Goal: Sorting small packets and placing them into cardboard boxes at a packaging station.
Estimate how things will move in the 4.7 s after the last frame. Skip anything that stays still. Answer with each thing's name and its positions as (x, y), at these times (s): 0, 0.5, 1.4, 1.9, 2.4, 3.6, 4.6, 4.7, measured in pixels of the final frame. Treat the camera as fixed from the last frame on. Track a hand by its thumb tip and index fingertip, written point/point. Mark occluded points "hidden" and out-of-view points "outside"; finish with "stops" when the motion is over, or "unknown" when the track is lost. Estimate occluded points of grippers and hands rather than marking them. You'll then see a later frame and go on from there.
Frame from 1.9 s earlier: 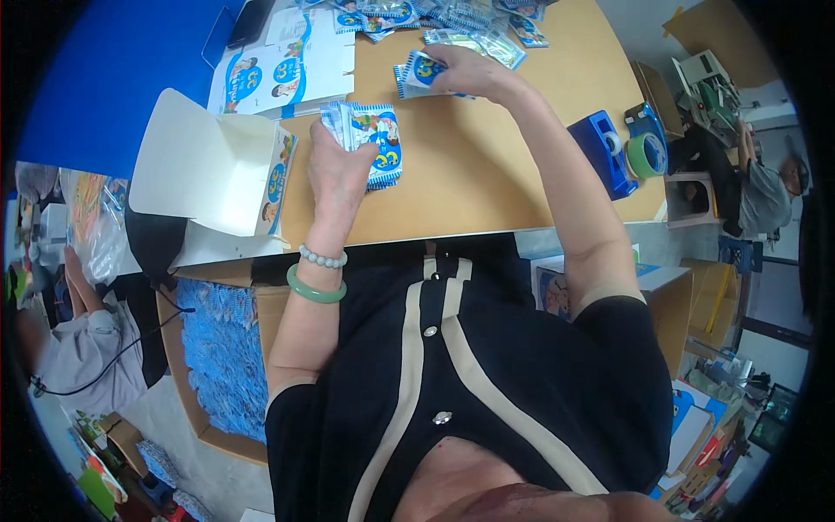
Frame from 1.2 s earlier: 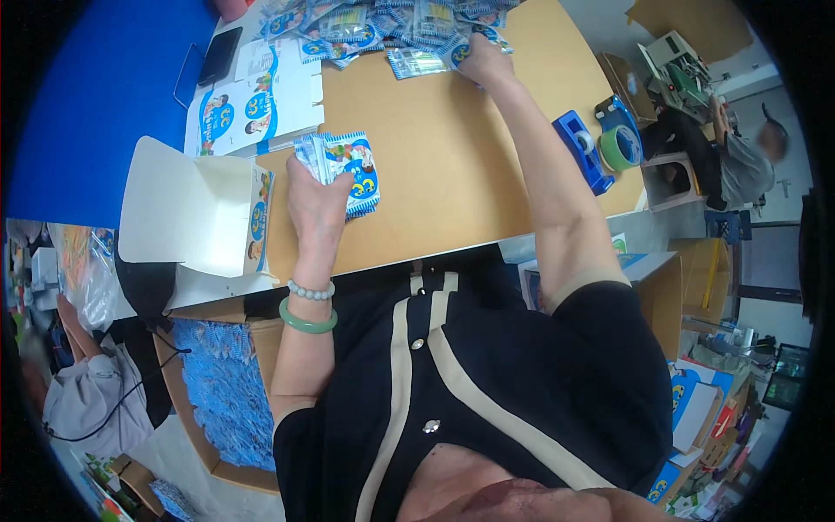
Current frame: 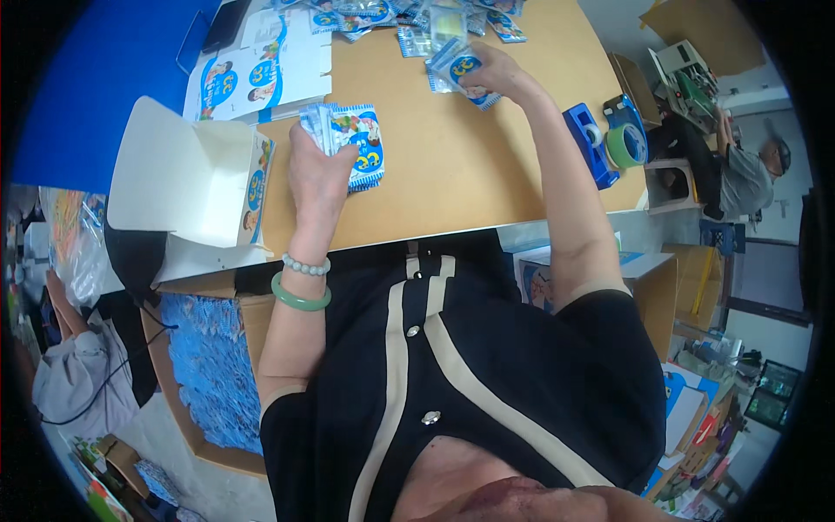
thick stack of blue candy packets: (347, 146) (347, 142) (341, 145) (210, 195) (181, 215) (180, 158) (171, 180) (179, 185)
small bunch of blue candy packets: (462, 72) (472, 102) (483, 47) (437, 49) (218, 161) (190, 141) (185, 168) (189, 180)
left hand: (349, 147)/(317, 128) (351, 145)/(319, 127) (343, 147)/(314, 129) (223, 186)/(184, 172) (186, 202)/(161, 187) (188, 162)/(160, 169) (195, 178)/(182, 178) (200, 197)/(189, 196)
right hand: (462, 79)/(461, 66) (474, 106)/(476, 83) (468, 40)/(470, 40) (422, 39)/(426, 25) (217, 149)/(218, 135) (204, 154)/(218, 118) (219, 178)/(222, 161) (224, 181)/(227, 166)

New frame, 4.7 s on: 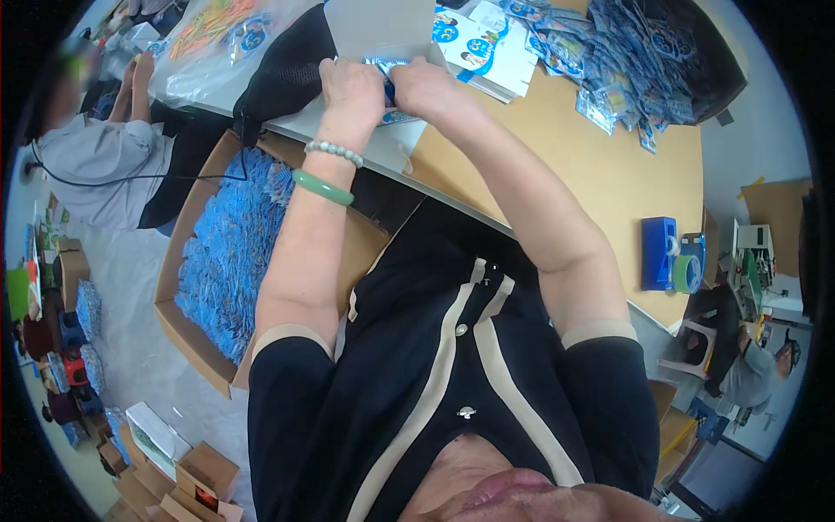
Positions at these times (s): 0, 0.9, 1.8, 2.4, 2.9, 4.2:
thick stack of blue candy packets: (376, 65) (364, 84) (364, 84) hidden hidden hidden
fanned stack of blue candy packets: hidden hidden hidden hidden (591, 122) (551, 147)
left hand: (374, 91)/(363, 83) (333, 76)/(331, 69) (341, 73)/(333, 65) (320, 102)/(322, 88) (339, 116)/(321, 97) (523, 201)/(520, 208)
right hand: (400, 95)/(407, 87) (411, 64)/(409, 61) (409, 78)/(410, 67) (502, 124)/(503, 99) (574, 115)/(589, 98) (593, 172)/(598, 176)

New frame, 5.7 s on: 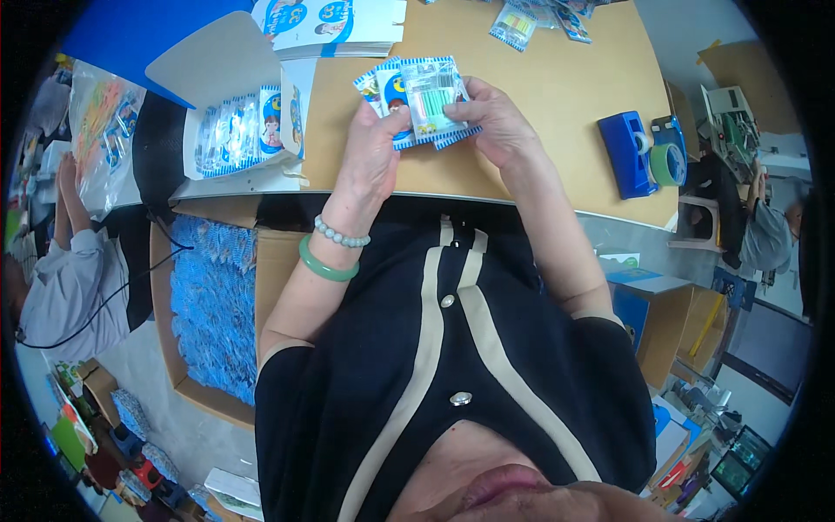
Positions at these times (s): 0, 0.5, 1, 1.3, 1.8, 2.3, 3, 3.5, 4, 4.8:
fanned stack of blue candy packets: (417, 102) (398, 103) (400, 101) (392, 108) (385, 117) (383, 112) (390, 114) (400, 102) (404, 75) (404, 87)
pair of blue and clear candy packets: (514, 23) (514, 23) (514, 23) (514, 23) (503, 51) (486, 102) (500, 94) (499, 86) (425, 71) hidden
left hand: (406, 109)/(400, 84) (403, 106)/(401, 84) (409, 100)/(404, 82) (399, 105)/(396, 87) (385, 109)/(384, 95) (387, 100)/(387, 89) (396, 100)/(397, 89) (406, 92)/(402, 84) (408, 79)/(394, 81) (412, 98)/(389, 92)
right hand: (451, 102)/(439, 82) (416, 112)/(415, 90) (417, 104)/(414, 91) (412, 106)/(413, 97) (487, 49)/(500, 25) (493, 128)/(510, 112) (513, 93)/(515, 76) (496, 97)/(509, 92) (412, 118)/(421, 94) (425, 137)/(423, 108)

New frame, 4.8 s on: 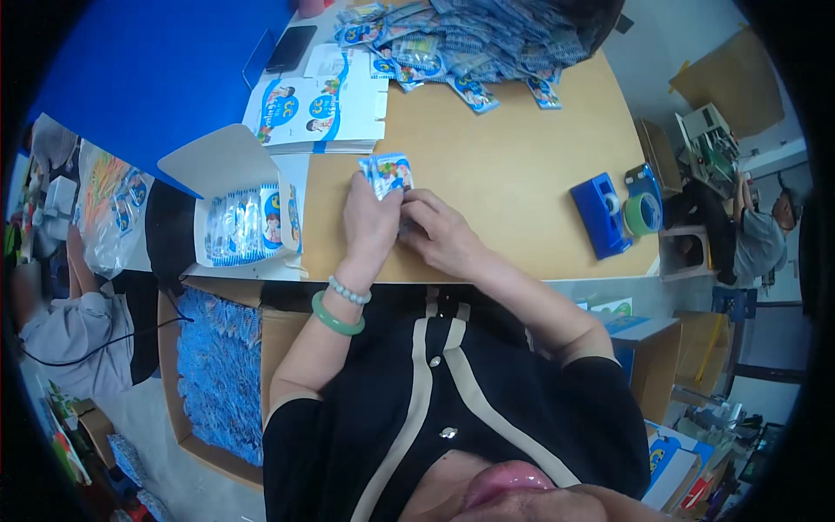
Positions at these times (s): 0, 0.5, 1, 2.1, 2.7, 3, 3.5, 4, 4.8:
fanned stack of blue candy packets: (389, 180) (383, 210) (384, 199) (388, 202) (388, 203) (376, 190) (388, 201) (396, 205) (388, 198)
left hand: (397, 189)/(376, 183) (385, 214)/(362, 199) (386, 203)/(366, 190) (391, 204)/(371, 192) (393, 203)/(370, 196) (396, 199)/(369, 191) (393, 193)/(368, 189) (386, 201)/(366, 193) (406, 191)/(378, 187)
right hand: (410, 227)/(406, 201) (414, 73)/(413, 47) (486, 194)/(465, 167) (480, 193)/(505, 185) (468, 197)/(476, 171) (406, 220)/(409, 188) (417, 231)/(421, 195) (495, 201)/(495, 176) (412, 224)/(417, 200)

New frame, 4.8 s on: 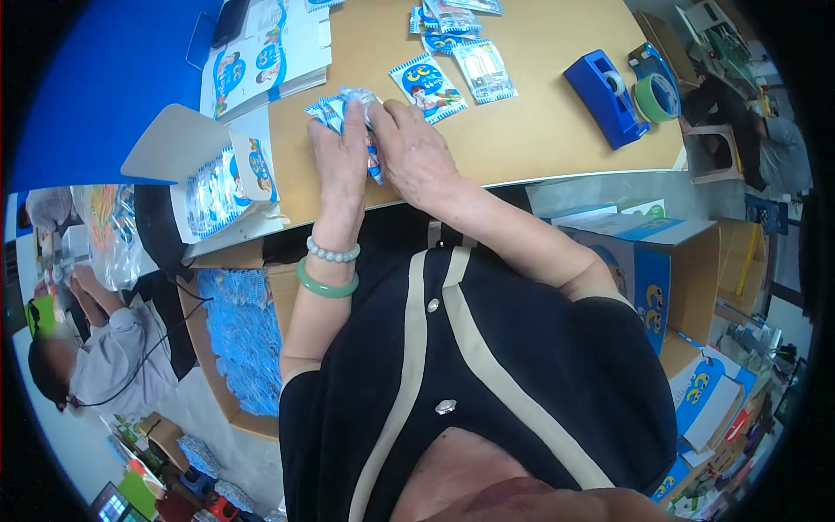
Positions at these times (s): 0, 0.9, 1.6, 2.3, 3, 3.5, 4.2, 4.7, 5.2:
fanned stack of blue candy packets: (350, 123) (374, 129) (372, 135) (375, 130) (378, 129) (384, 127) (379, 123) (197, 195) (210, 166)
small bunch of blue candy packets: (484, 72) (421, 84) (466, 2) (531, 11) (501, 18) (458, 13) (394, 28) (257, 89) (221, 163)
left hand: (366, 109)/(341, 115) (370, 115)/(340, 119) (366, 122)/(334, 125) (371, 120)/(340, 122) (372, 119)/(342, 119) (376, 117)/(342, 119) (369, 117)/(339, 117) (178, 196)/(171, 182) (203, 163)/(181, 167)
right hand: (381, 142)/(379, 116) (431, 74)/(431, 47) (466, 3)/outside outside (491, 17)/(511, 13) (446, 17)/(468, 10) (393, 35)/(394, 13) (264, 77)/(255, 62) (204, 154)/(219, 140)

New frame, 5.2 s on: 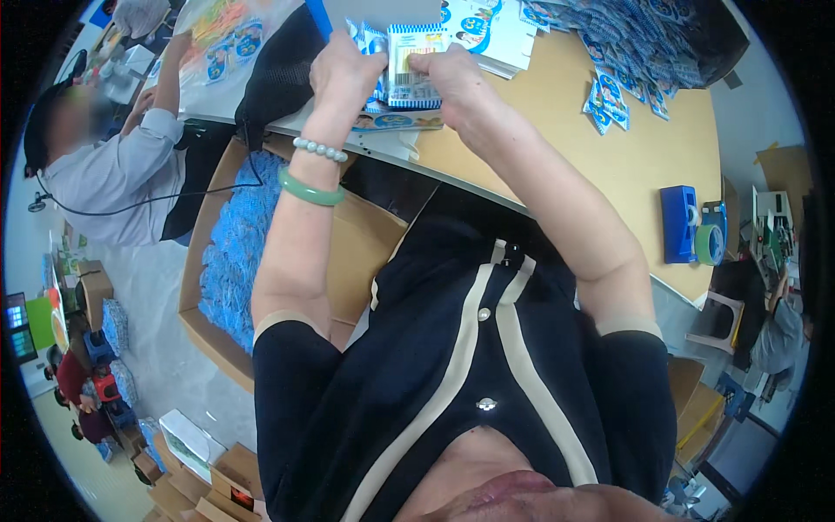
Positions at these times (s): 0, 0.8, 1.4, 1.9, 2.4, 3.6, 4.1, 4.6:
open white and blue cardboard box: (388, 68) (388, 68) (388, 68) (388, 68) (388, 68) (388, 68) (414, 45) (547, 108)
fanned stack of blue candy packets: (369, 65) (396, 50) (377, 74) (376, 72) (376, 72) (376, 72) (372, 70) (504, 120)
small bunch of blue candy packets: (416, 67) (421, 48) (419, 60) (417, 49) (417, 49) (417, 49) (438, 52) (560, 127)
left hand: (379, 56)/(350, 44) (399, 42)/(367, 26) (377, 92)/(366, 63) (332, 80)/(332, 73) (354, 95)/(353, 89) (430, 91)/(424, 75) (433, 79)/(434, 53) (502, 131)/(493, 99)
right hand: (405, 48)/(414, 51) (416, 72)/(423, 61) (426, 78)/(427, 69) (403, 79)/(402, 65) (386, 103)/(380, 94) (454, 60)/(469, 50) (450, 74)/(458, 67) (565, 137)/(573, 125)

